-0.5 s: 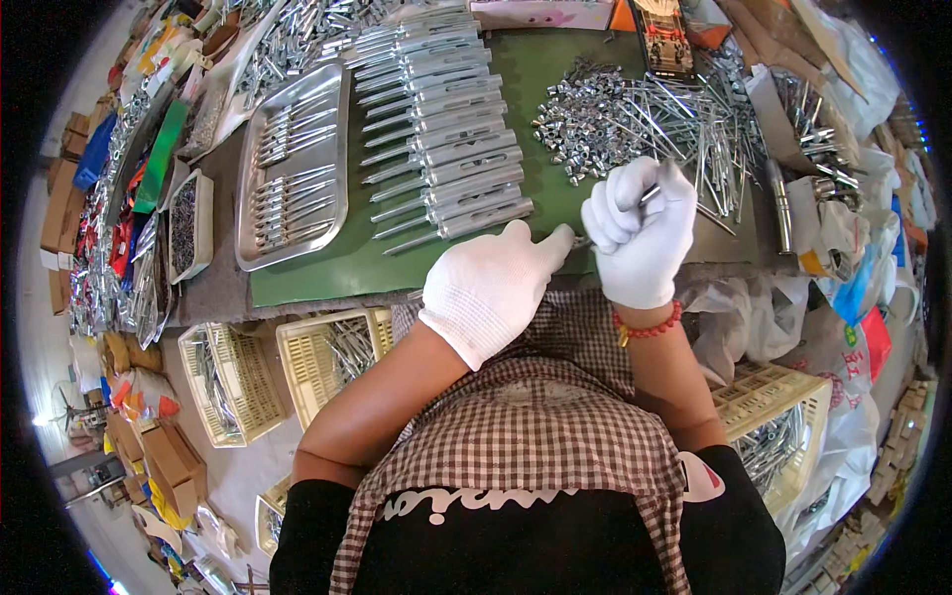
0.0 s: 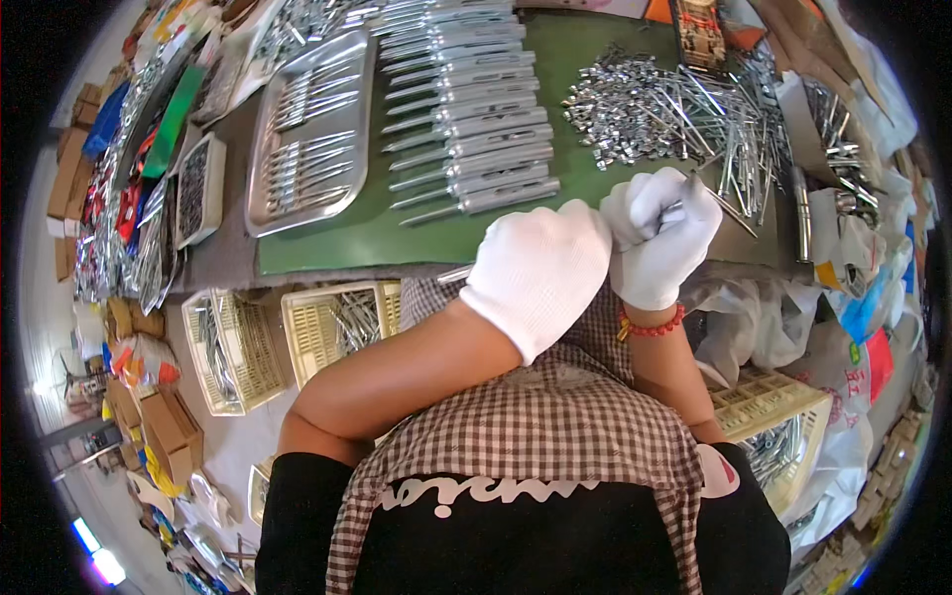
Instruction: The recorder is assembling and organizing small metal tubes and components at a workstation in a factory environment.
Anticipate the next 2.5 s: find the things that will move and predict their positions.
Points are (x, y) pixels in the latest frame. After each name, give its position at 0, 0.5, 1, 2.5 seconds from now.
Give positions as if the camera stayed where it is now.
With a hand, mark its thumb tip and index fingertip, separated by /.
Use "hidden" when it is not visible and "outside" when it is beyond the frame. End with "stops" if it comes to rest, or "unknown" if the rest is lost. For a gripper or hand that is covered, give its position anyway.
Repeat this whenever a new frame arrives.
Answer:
long silver metal tube assembly: (535, 251) (531, 238) (555, 234) (507, 199)
small metal pin components: (690, 178) (681, 194) (671, 201) (608, 197)
left hand: (567, 248)/(567, 239) (586, 239)/(571, 228) (589, 231)/(580, 223) (517, 225)/(523, 188)
right hand: (698, 176)/(652, 225) (714, 169)/(670, 202) (699, 175)/(655, 207) (610, 196)/(588, 184)

